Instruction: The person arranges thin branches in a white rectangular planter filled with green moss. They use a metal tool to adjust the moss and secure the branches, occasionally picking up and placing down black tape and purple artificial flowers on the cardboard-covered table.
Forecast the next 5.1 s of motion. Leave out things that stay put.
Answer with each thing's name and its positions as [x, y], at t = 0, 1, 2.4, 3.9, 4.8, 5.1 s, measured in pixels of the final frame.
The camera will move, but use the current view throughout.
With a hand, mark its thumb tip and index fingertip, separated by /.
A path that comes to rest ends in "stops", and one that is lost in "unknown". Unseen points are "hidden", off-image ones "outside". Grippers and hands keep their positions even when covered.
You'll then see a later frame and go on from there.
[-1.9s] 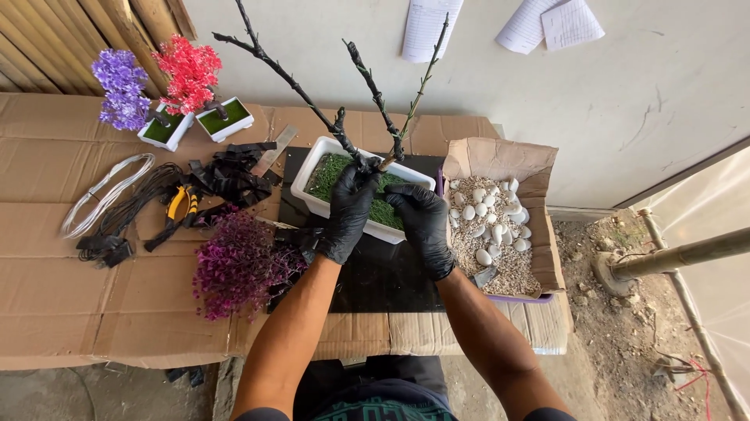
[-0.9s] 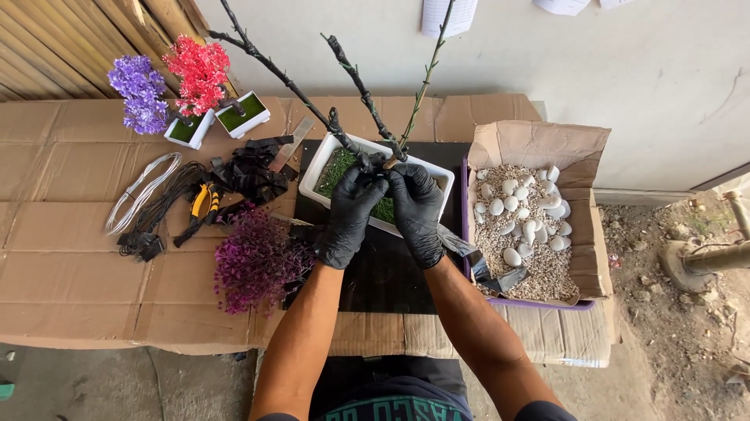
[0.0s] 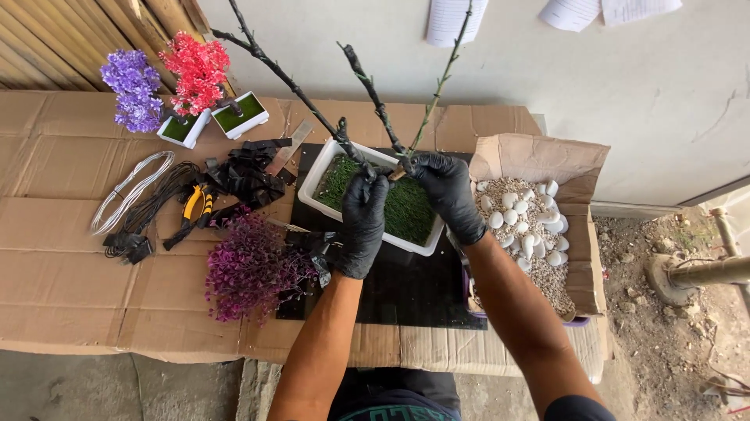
long black tape strip: [412, 171] [379, 179] [366, 211] [393, 192] [406, 180] [408, 162]
right hand: [401, 161]/[406, 161] [355, 258]/[356, 244] [393, 228]/[396, 229] [391, 201]/[396, 195] [407, 179]/[406, 174] [398, 155]/[398, 158]

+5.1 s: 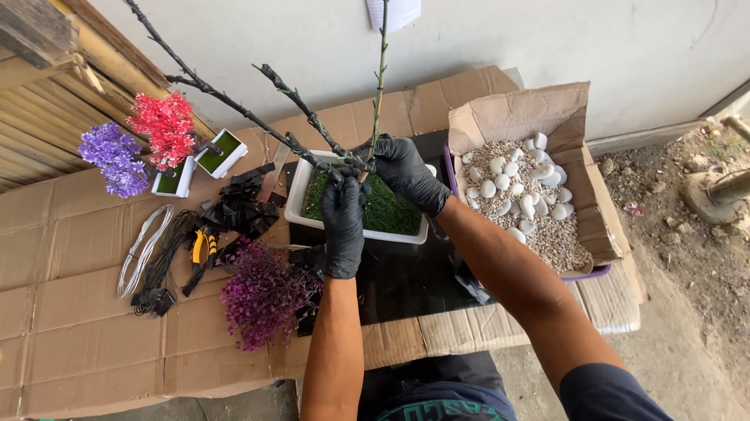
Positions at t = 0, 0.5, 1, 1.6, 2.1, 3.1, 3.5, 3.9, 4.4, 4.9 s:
tape-wrapped forked branches: [346, 161] [338, 159] [339, 166] [344, 163] [340, 167] [331, 179] [330, 178] [328, 169] stops
long black tape strip: [370, 160] [348, 154] [337, 170] [362, 222] [414, 231] [377, 171] [357, 156] [330, 158] [343, 170] [327, 180]
left hand: [353, 178]/[358, 178] [352, 175]/[353, 168] [358, 192]/[347, 166] [366, 182]/[358, 170] [362, 184]/[353, 180] [343, 190]/[340, 180] [349, 187]/[337, 175] [344, 179]/[338, 161] [348, 184]/[344, 177] [352, 184]/[343, 169]
right hand: [359, 156]/[359, 159] [328, 159]/[330, 138] [333, 217]/[337, 187] [369, 272]/[374, 266] [430, 182]/[443, 154] [369, 172]/[369, 165] [352, 150]/[348, 149] [313, 139]/[306, 134] [370, 178]/[376, 192] [326, 191]/[325, 179]

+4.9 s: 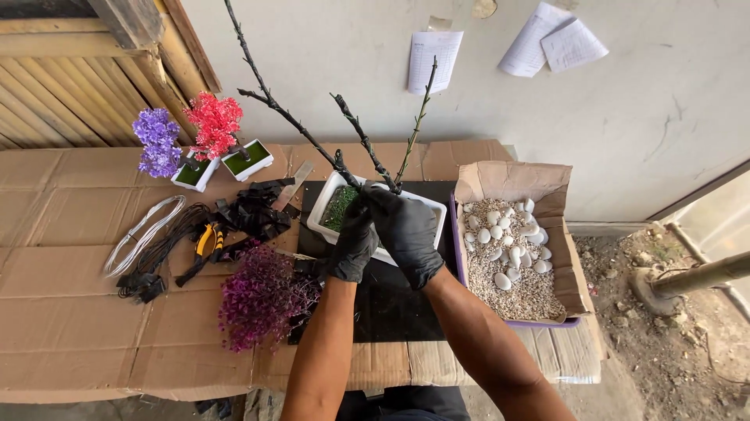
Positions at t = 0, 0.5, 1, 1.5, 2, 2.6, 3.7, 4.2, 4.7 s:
tape-wrapped forked branches: [369, 185] [370, 188] [362, 186] [357, 197] [352, 204] [362, 191] [356, 190] stops
long black tape strip: [373, 193] [420, 244] [422, 227] [409, 206] [414, 203] [416, 170] [399, 170] [378, 156] [401, 148]
left hand: [384, 203]/[379, 189] [385, 201]/[377, 189] [378, 207]/[375, 194] [370, 210]/[364, 195] [357, 213]/[350, 193] [378, 191]/[376, 194] [383, 198]/[381, 196] [376, 192]/[384, 185] [370, 194]/[374, 187]
right hand: [370, 201]/[370, 191] [468, 300]/[463, 285] [624, 178]/[679, 183] [403, 210]/[408, 197] [420, 202]/[418, 197] [413, 165]/[422, 157] [369, 95]/[372, 121] [433, 177]/[437, 164] [394, 180]/[392, 170]

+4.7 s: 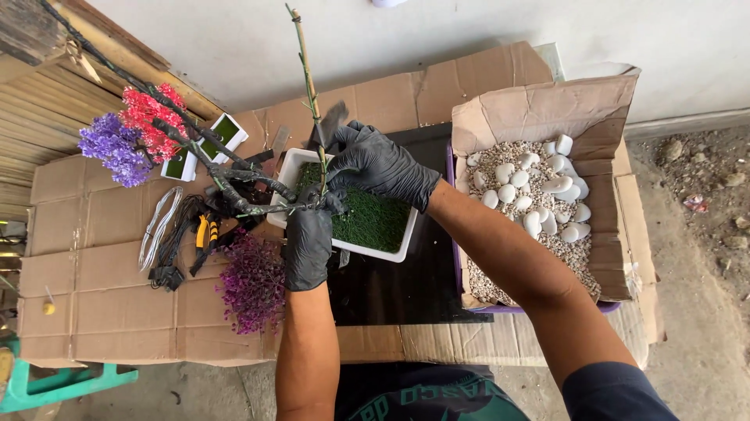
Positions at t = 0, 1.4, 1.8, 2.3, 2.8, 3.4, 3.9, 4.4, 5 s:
tape-wrapped forked branches: [293, 196] [292, 198] [290, 201] [294, 203] [294, 199] [284, 201] [281, 190] [275, 191] [281, 196]
long black tape strip: [328, 131] [351, 203] [428, 237] [421, 233] [425, 244] [327, 207] [286, 174] [303, 193] [312, 112]
left hand: [311, 190]/[317, 179] [308, 205]/[303, 185] [304, 206]/[305, 187] [314, 206]/[313, 194] [313, 212]/[282, 205] [327, 189]/[312, 185] [320, 183]/[304, 183] [326, 188]/[310, 187] [323, 188]/[296, 165]
right hand: [326, 175]/[320, 165] [352, 212]/[357, 184] [335, 198]/[337, 194] [329, 213]/[331, 217] [331, 212]/[330, 213] [333, 211]/[329, 211] [288, 151]/[278, 140] [236, 133]/[219, 120] [397, 163]/[397, 146]

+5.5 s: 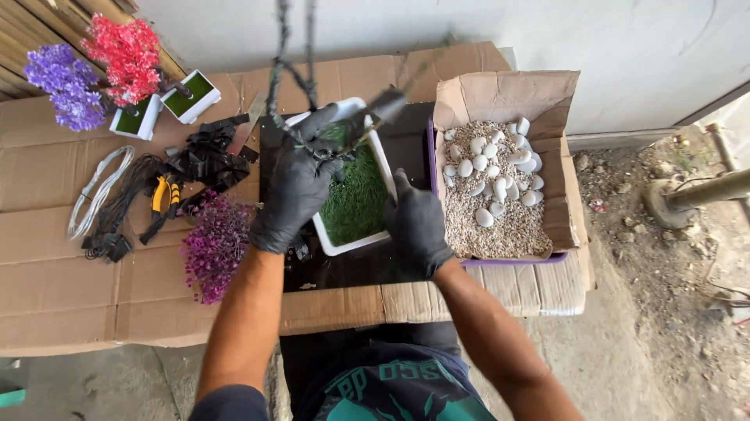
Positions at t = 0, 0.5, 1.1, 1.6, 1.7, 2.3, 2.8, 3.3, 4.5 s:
white rectangular planter with green moss: [347, 185] [327, 206] [340, 194] stops
tape-wrapped forked branches: [314, 138] [313, 154] [319, 145] [305, 153] [305, 153] [317, 146] [307, 153] [308, 155] [307, 141]
long black tape strip: [381, 108] [379, 139] [352, 245] [343, 258] [347, 258] [323, 212] [328, 213] [319, 192] [375, 100]
left hand: [346, 147]/[336, 134] [334, 173]/[336, 151] [332, 165]/[345, 132] [340, 180]/[324, 139] [336, 180]/[329, 142] [334, 168]/[328, 151] [327, 173]/[323, 161] [317, 179]/[304, 168] [326, 167]/[323, 147]
right hand: [387, 198]/[398, 176] [360, 203]/[366, 199] [403, 397]/[373, 332] [323, 187]/[331, 180] [328, 186]/[334, 180] [311, 197]/[317, 193] [322, 208]/[317, 204] [305, 205]/[310, 189] [406, 27]/[408, 29]

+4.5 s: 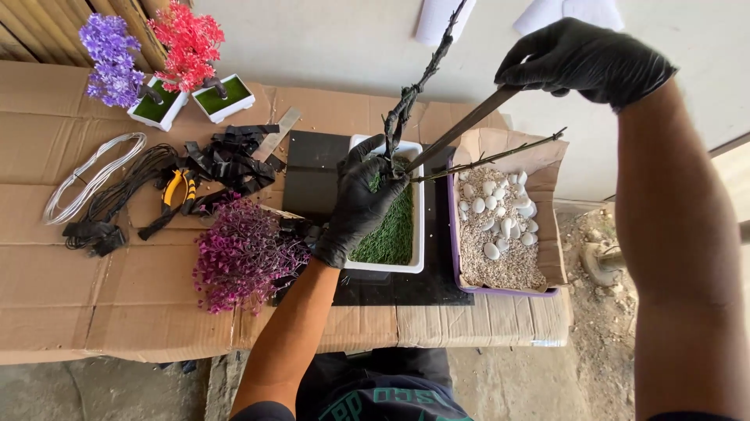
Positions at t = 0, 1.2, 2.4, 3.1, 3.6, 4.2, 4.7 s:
long black tape strip: [457, 129] [396, 160] [406, 195] [404, 202] [405, 207] [452, 172] [411, 183]
left hand: [410, 177]/[405, 160] [409, 171]/[409, 165] [409, 187]/[408, 164] [403, 181]/[404, 177] stops
right hand: [504, 77]/[502, 79] [397, 156]/[402, 156] [400, 198]/[404, 194] [403, 199]/[404, 213] [398, 183]/[397, 193] [511, 134]/[505, 104] [485, 123]/[482, 105]

